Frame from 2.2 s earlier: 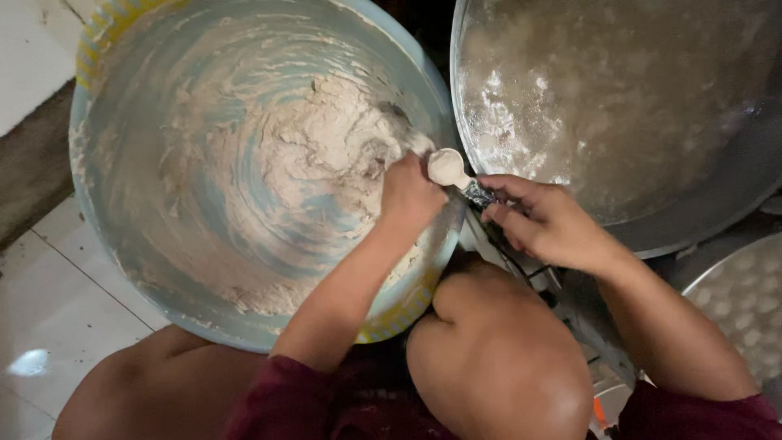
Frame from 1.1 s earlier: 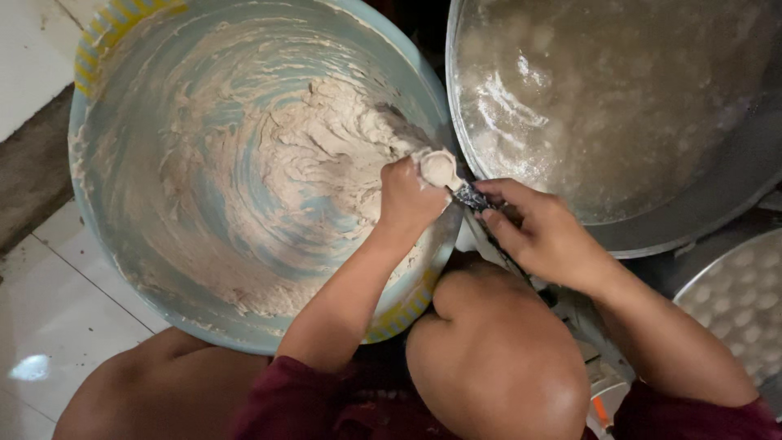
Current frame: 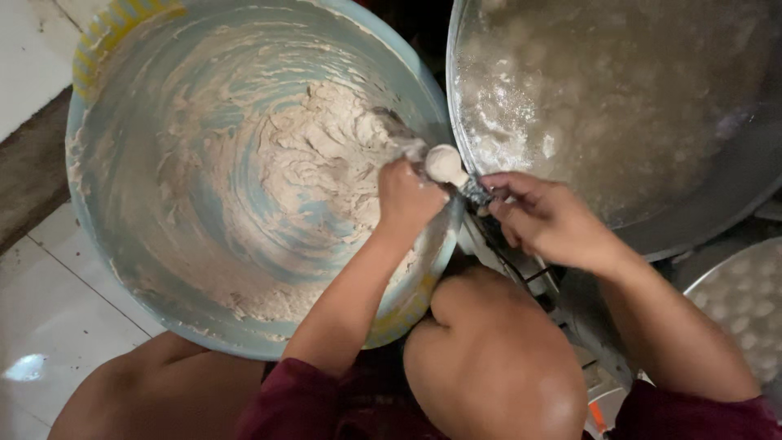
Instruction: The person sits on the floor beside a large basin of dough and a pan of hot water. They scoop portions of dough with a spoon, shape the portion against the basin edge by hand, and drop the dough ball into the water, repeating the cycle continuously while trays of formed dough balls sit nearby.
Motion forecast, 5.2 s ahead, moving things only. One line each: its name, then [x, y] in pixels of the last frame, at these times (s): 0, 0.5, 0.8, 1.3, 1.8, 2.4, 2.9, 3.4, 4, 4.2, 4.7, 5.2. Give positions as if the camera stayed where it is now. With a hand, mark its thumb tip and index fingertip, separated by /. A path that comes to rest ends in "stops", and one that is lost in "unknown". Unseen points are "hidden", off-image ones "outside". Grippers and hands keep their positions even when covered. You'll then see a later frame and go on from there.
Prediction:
white scoop spoon with black handle: [470, 187] [603, 68] [477, 187] [555, 100] [614, 83] [473, 188] [521, 149] [471, 215] [631, 177] [569, 194] [471, 239] [593, 208]
mass of pale sticky dough: [332, 147] [337, 147] [339, 147] [358, 156] [336, 161] [335, 159] [337, 162] [335, 159] [349, 158] stops
left hand: [444, 171]/[425, 168] [427, 169]/[420, 172] [445, 177]/[432, 168] [332, 125]/[320, 112] [425, 171]/[424, 160] [427, 177]/[415, 168] [434, 172]/[420, 173] [426, 199]/[428, 182] [414, 200]/[422, 195] [443, 195]/[437, 197] [443, 212]/[436, 201] [431, 189]/[421, 197]
right hand: [502, 208]/[481, 180] [599, 99]/[601, 69] [501, 213]/[492, 179] [574, 140]/[569, 110] [614, 125]/[617, 105] [500, 209]/[484, 185] [537, 182]/[531, 154] [490, 238]/[477, 213] [631, 202]/[643, 184] [582, 227]/[581, 205] [491, 263]/[479, 232] [586, 239]/[594, 208]

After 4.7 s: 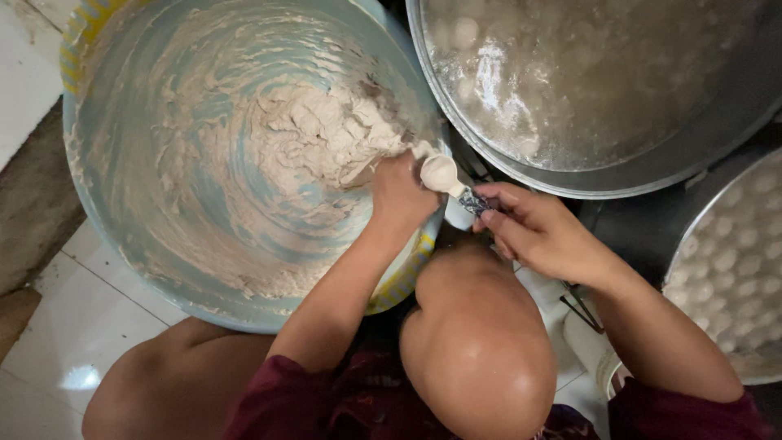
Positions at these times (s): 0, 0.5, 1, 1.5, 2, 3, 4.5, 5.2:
white scoop spoon with black handle: [466, 197] [595, 146] [471, 201] [612, 148] [476, 195] [582, 129] [476, 195] [595, 158]
left hand: [437, 176]/[428, 166] [422, 155]/[413, 165] [450, 182]/[440, 172] [423, 156]/[406, 163] [454, 179]/[444, 166] [439, 158]/[428, 159] [455, 174]/[447, 162] [434, 161]/[424, 170]
right hand: [488, 218]/[473, 188] [590, 180]/[596, 146] [486, 224]/[471, 192] [608, 174]/[614, 144] [493, 219]/[481, 181] [591, 165]/[592, 136] [492, 220]/[478, 184] [591, 177]/[598, 151]

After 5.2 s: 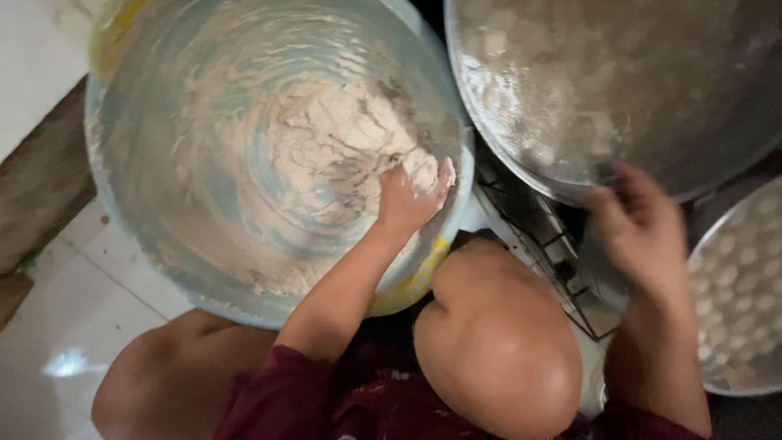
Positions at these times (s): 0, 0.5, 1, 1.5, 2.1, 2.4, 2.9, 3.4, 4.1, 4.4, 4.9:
white scoop spoon with black handle: [605, 171] [486, 199] [605, 151] [529, 187] [546, 185] [617, 169] [493, 203] [613, 142] [505, 195] [488, 207] [609, 157]
left hand: [447, 166]/[437, 175] [457, 185]/[450, 176] [401, 144]/[382, 136] [461, 176]/[449, 175] [435, 167]/[420, 169] [443, 162]/[432, 175] [470, 188]/[462, 179] [400, 187]/[391, 171] [468, 180]/[452, 175] [452, 191]/[443, 173] [441, 169]/[430, 174]
right hand: [600, 189]/[607, 164] [501, 218]/[484, 192] [603, 179]/[618, 143] [549, 209]/[538, 186] [556, 210]/[551, 178] [615, 194]/[630, 163] [504, 227]/[493, 194] [611, 176]/[619, 144] [522, 222]/[516, 191] [510, 225]/[494, 199] [603, 190]/[607, 157]

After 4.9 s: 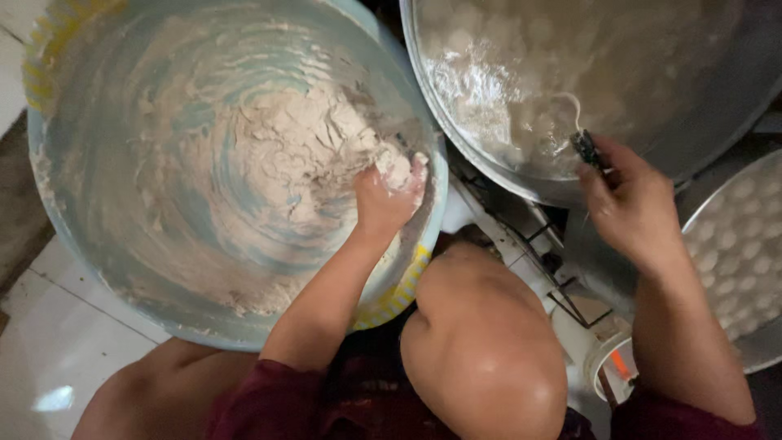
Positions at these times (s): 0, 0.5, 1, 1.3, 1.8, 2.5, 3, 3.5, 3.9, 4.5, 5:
white scoop spoon with black handle: [584, 144] [460, 201] [529, 102] [588, 85] [464, 187] [622, 97] [458, 182] [486, 54] outside [436, 155] outside
mass of pale sticky dough: [313, 144] [312, 146] [313, 146] [309, 147] [310, 147] [308, 143] [306, 142] [322, 152] [299, 147] [297, 151] [304, 148]
left hand: [417, 167]/[406, 173] [440, 185]/[429, 176] [385, 147]/[364, 144] [408, 140]/[398, 148] [438, 178]/[426, 166] [415, 159]/[408, 159] [432, 171]/[426, 160] [354, 120]/[328, 132] [396, 131]/[396, 109] [417, 136]/[411, 126] [405, 130]/[394, 143]
right hand: [580, 178]/[583, 144] [478, 225]/[462, 192] [532, 137]/[547, 99] [584, 121]/[595, 99] [480, 212]/[473, 172] [619, 127]/[623, 93] [478, 207]/[467, 168] [504, 70]/[486, 55] outside [463, 175]/[448, 148] [514, 24]/outside

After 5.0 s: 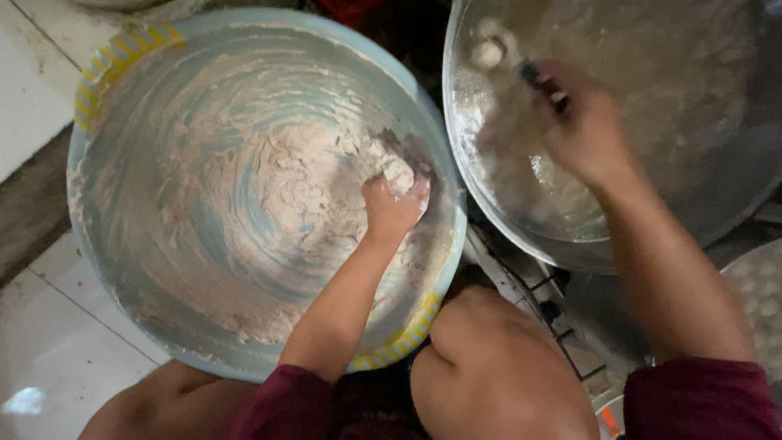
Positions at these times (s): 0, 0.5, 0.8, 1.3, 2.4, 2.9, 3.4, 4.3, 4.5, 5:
white scoop spoon with black handle: [528, 72] [460, 199] [483, 146] [539, 71] [515, 72] [518, 141] [471, 189] [470, 209] [469, 210] [535, 99]
left hand: [425, 173]/[414, 184] [440, 181]/[437, 174] [413, 189]/[408, 185] [432, 175]/[421, 188] [383, 203]/[378, 212] [439, 170]/[425, 187] [447, 187]/[425, 172] [449, 197]/[445, 188] [442, 200]/[427, 184] [425, 183]/[421, 176]
right hand: [540, 95]/[534, 63] [481, 218]/[468, 182] [510, 172]/[489, 139] [549, 114]/[547, 84] [527, 112]/[534, 82] [544, 169]/[534, 146] [507, 207]/[485, 179] [497, 236]/[481, 198] [493, 233]/[475, 203] [544, 131]/[544, 91]

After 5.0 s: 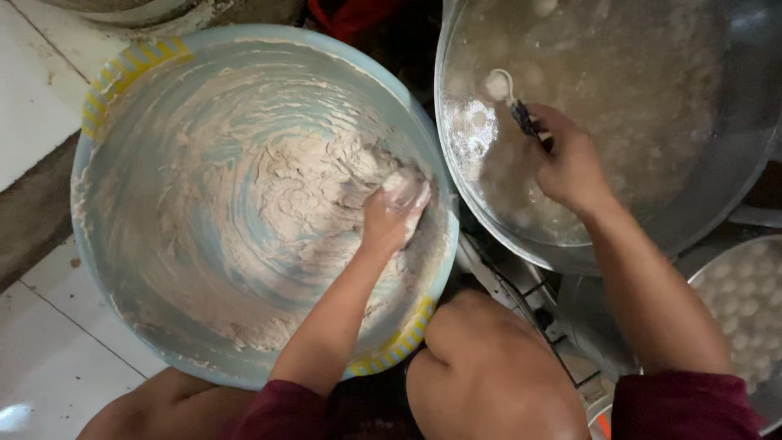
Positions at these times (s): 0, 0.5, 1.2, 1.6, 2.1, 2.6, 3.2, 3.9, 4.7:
white scoop spoon with black handle: [519, 112] [468, 207] [577, 90] [477, 211] [480, 193] [544, 75] [470, 218] [606, 138] [511, 211]
left hand: [416, 193]/[413, 186] [447, 200]/[433, 191] [420, 197]/[413, 200] [440, 203]/[426, 204] [416, 207]/[398, 206] [406, 211]/[399, 192] [447, 207]/[434, 202] [418, 195]/[409, 206] [423, 200]/[414, 206]
right hand: [529, 142]/[528, 105] [497, 236]/[485, 205] [587, 110]/[593, 83] [508, 236]/[497, 203] [509, 213]/[492, 190] [551, 111]/[561, 86] [498, 244]/[486, 209] [612, 163]/[615, 131] [541, 230]/[522, 200]

